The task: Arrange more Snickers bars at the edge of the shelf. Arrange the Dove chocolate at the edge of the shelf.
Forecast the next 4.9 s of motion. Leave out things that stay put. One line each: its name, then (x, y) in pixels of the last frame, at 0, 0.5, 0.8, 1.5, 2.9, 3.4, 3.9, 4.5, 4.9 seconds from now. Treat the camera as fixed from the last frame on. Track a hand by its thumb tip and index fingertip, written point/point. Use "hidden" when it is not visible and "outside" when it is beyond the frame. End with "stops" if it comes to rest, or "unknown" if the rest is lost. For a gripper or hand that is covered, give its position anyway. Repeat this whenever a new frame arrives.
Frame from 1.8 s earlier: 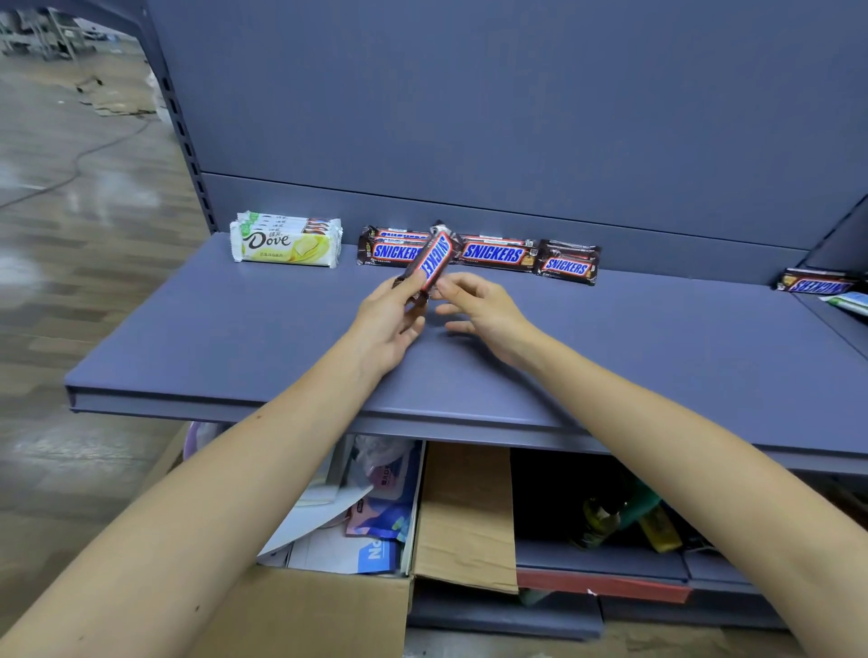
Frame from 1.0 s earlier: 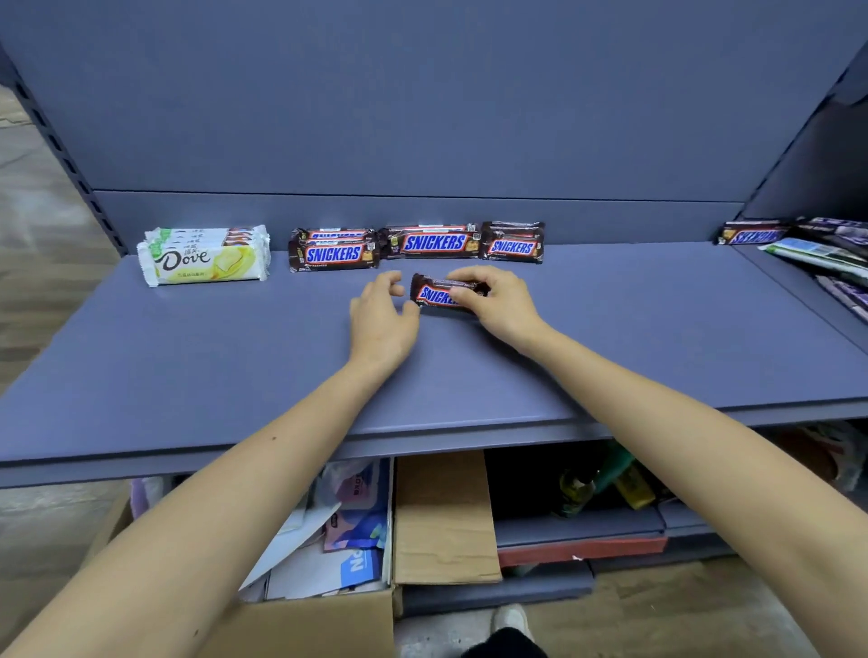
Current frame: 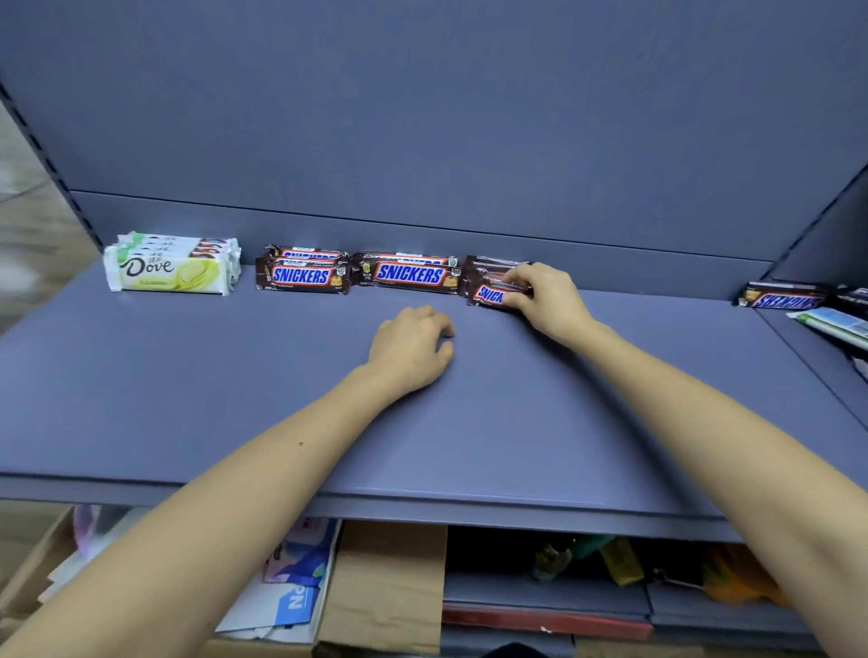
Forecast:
white Dove bar with blue and brown picture: hidden hidden hidden hidden (712, 290) (437, 312) (336, 341) (314, 355) (314, 355)
white Dove bar with orange and brown picture: hidden hidden hidden hidden (837, 289) (522, 296) (389, 328) (307, 336) (248, 302)
left hand: (446, 336)/(450, 327) (462, 318)/(467, 318) (615, 312)/(617, 304) outside (724, 229)/(722, 237) (403, 248)/(418, 249) (263, 291)/(277, 306) (238, 311)/(255, 321) (224, 317)/(259, 335)
right hand: (502, 294)/(504, 280) (508, 299)/(513, 260) (639, 325)/(641, 302) outside (852, 251)/(831, 257) (501, 261)/(497, 277) (352, 294)/(367, 312) (284, 289)/(283, 307) (281, 259)/(237, 267)

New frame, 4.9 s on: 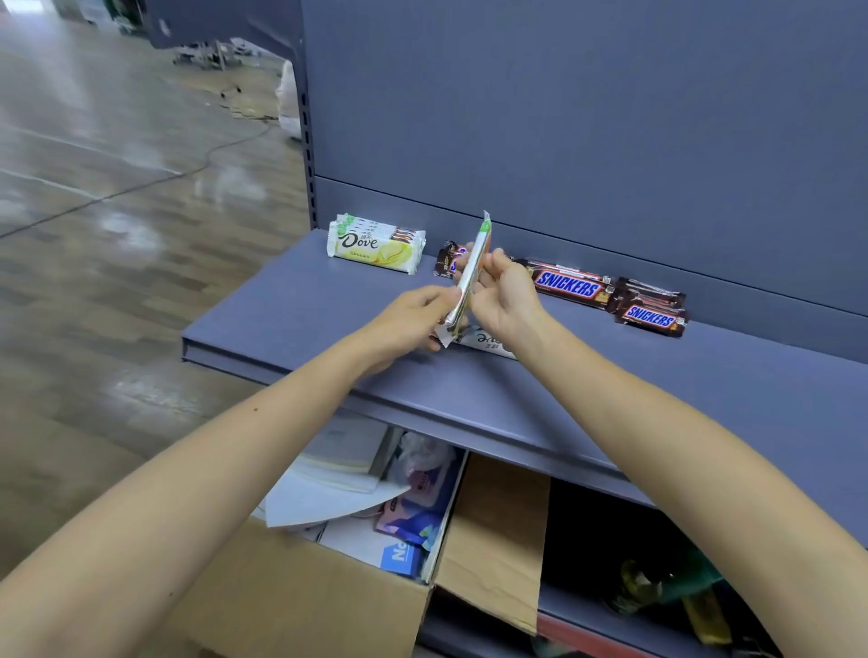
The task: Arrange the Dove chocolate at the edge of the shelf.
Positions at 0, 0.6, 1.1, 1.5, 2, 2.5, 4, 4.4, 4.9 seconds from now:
white Dove bar with blue and brown picture: (484, 341) (484, 341) (484, 341) (484, 341) (484, 341) (484, 341) (450, 340) (413, 327) (381, 329)
white Dove bar with orange and brown picture: (468, 278) (399, 274) (367, 267) (377, 263) (364, 255) (360, 246) (367, 249) stops
left hand: (460, 284)/(472, 305) (410, 295)/(410, 293) (388, 274)/(381, 275) (337, 294)/(335, 297) (328, 301)/(324, 306) (326, 300)/(324, 307) (384, 327)/(381, 329) (383, 342)/(387, 338) (335, 292)/(350, 287)
right hand: (491, 250)/(467, 250) (443, 263)/(421, 279) (389, 286)/(387, 296) (407, 275)/(412, 280) (394, 253)/(399, 257) (396, 246)/(401, 236) (417, 301)/(436, 292) (415, 287)/(421, 287) (400, 333)/(397, 319)

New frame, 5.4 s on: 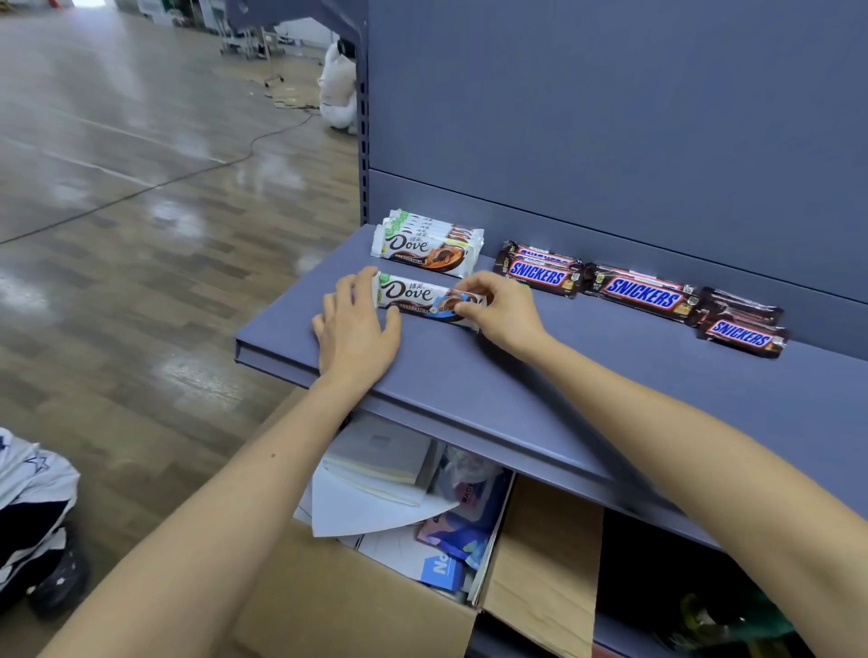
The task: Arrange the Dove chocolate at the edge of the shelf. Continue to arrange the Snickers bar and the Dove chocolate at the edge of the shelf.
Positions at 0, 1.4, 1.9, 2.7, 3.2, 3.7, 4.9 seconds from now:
white Dove bar with blue and brown picture: (426, 298) (406, 253) stops
long Snickers bar: hidden hidden outside outside outside outside (604, 345)
light blue Dove bar: hidden hidden outside outside outside outside (667, 387)
left hand: (390, 303)/(372, 268) (435, 288)/(428, 296) (846, 359)/(826, 355) outside outside outside (599, 313)/(600, 298)
right hand: (459, 305)/(455, 292) (584, 301)/(574, 304) outside outside outside outside (597, 374)/(615, 354)

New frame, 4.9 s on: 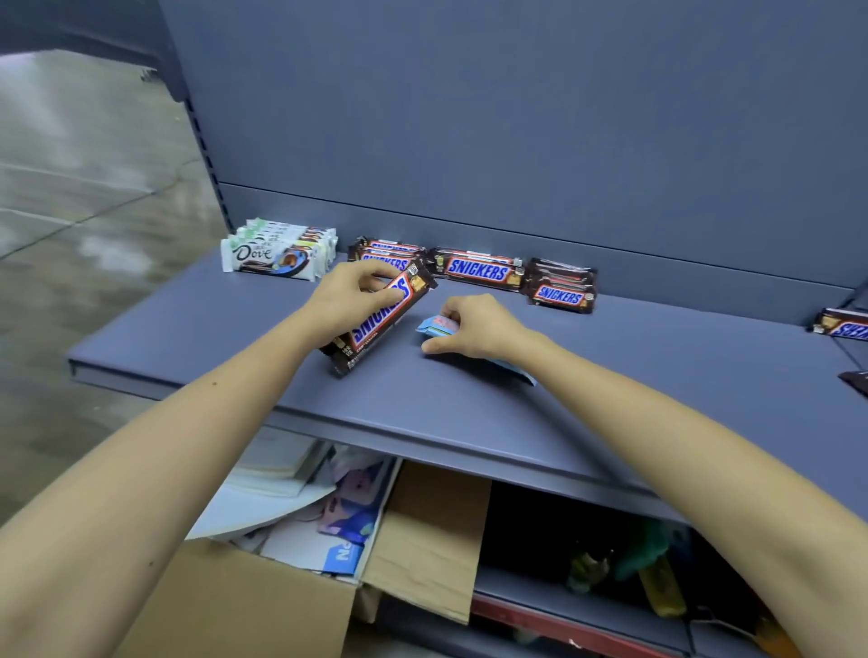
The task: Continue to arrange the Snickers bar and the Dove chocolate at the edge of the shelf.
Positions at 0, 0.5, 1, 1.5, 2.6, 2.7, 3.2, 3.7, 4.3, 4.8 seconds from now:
long Snickers bar: (378, 316) (354, 294) (368, 287) (372, 281) (440, 300) (456, 296) (470, 276) stops
light blue Dove bar: (472, 349) (448, 357) (447, 348) (447, 348) (447, 348) (447, 348) (447, 348) (447, 348) (441, 348) (413, 296)
left hand: (403, 290)/(405, 276) (344, 273)/(341, 264) (347, 279)/(342, 274) (371, 276)/(370, 262) (398, 307)/(396, 268) (393, 314)/(391, 291) (398, 312)/(401, 315) (397, 309)/(401, 313) (390, 298)/(401, 299) (385, 272)/(396, 273)
right hand: (419, 346)/(443, 327) (399, 326)/(405, 316) (434, 271)/(414, 303) (394, 308)/(390, 313) (459, 297)/(464, 288) (469, 292)/(477, 283) (476, 269)/(484, 261) (480, 268)/(491, 255) (412, 351)/(422, 322) (426, 264)/(407, 272)

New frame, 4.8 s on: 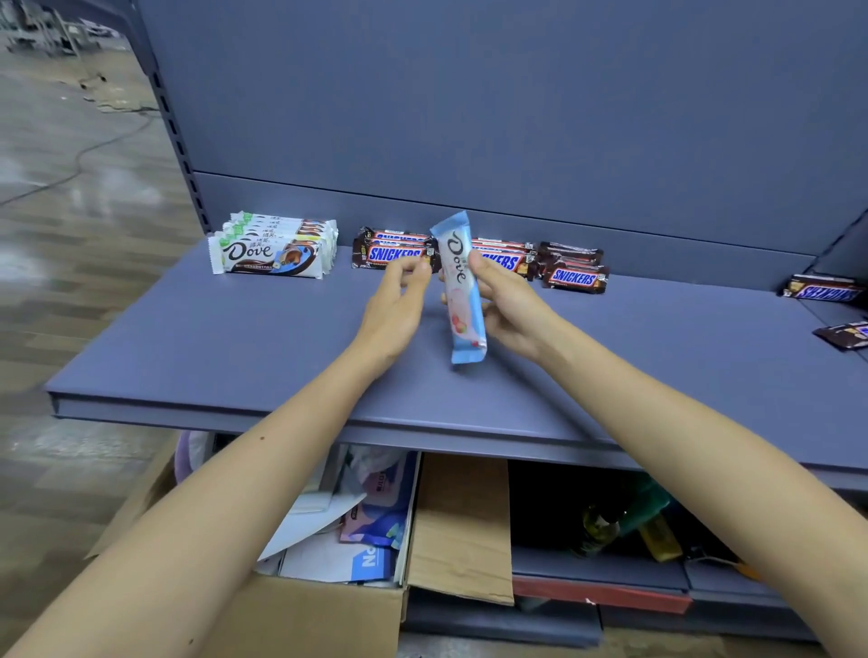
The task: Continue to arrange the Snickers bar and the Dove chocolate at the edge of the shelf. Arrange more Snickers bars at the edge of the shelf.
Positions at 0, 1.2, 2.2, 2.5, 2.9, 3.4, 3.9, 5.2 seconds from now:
light blue Dove bar: (461, 288) (315, 277) (263, 261) stops
long Snickers bar with Chinese lettering on one side: (846, 335) (846, 335) (846, 335) (846, 335) (846, 335) (846, 335) (846, 335) (643, 263)
Snickers bar: hidden hidden hidden hidden hidden outside outside (781, 289)
left hand: (425, 263)/(432, 264) (278, 299)/(290, 307) (277, 311)/(273, 316) (278, 312)/(274, 318) (327, 287)/(323, 290) (663, 291)/(657, 292) outside/(851, 309) (651, 283)/(639, 254)
right hand: (467, 253)/(444, 262) (357, 283)/(354, 283) (295, 262)/(309, 256) (297, 262)/(309, 241) (419, 259)/(424, 256) (736, 314)/(730, 317) outside (761, 226)/(743, 237)

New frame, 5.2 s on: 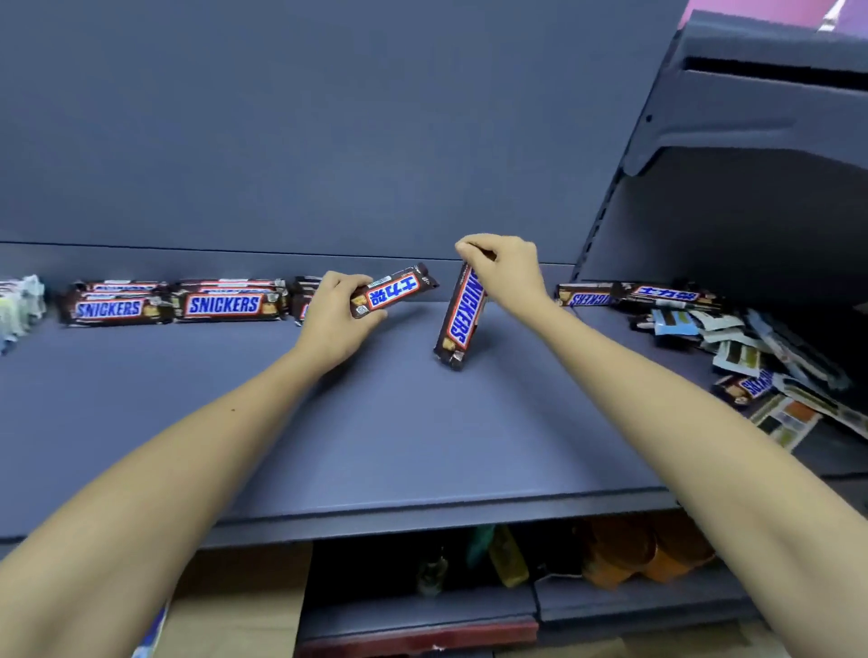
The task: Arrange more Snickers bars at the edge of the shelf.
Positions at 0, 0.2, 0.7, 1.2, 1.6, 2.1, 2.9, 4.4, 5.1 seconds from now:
long Snickers bar with Chinese lettering on one side: (391, 289) (300, 300) (238, 312) (207, 320) (201, 337) (160, 338) (99, 349) (227, 314) (233, 311)
Snickers bar: (464, 312) (368, 354) (308, 397) stops
left hand: (381, 313)/(372, 282) (291, 324)/(278, 291) (218, 341)/(206, 303) (157, 320)/(178, 348) (164, 330)/(167, 365) (115, 329)/(113, 330) (8, 370)/(29, 366) (16, 385)/(36, 382) (18, 385)/(36, 384)
right hand: (464, 246)/(459, 257) (370, 290)/(373, 308) (280, 317)/(296, 346) (207, 300)/(208, 314) (204, 305)/(205, 312) (170, 297)/(167, 322) (113, 365)/(129, 354) (237, 317)/(254, 303) (241, 313)/(249, 294)

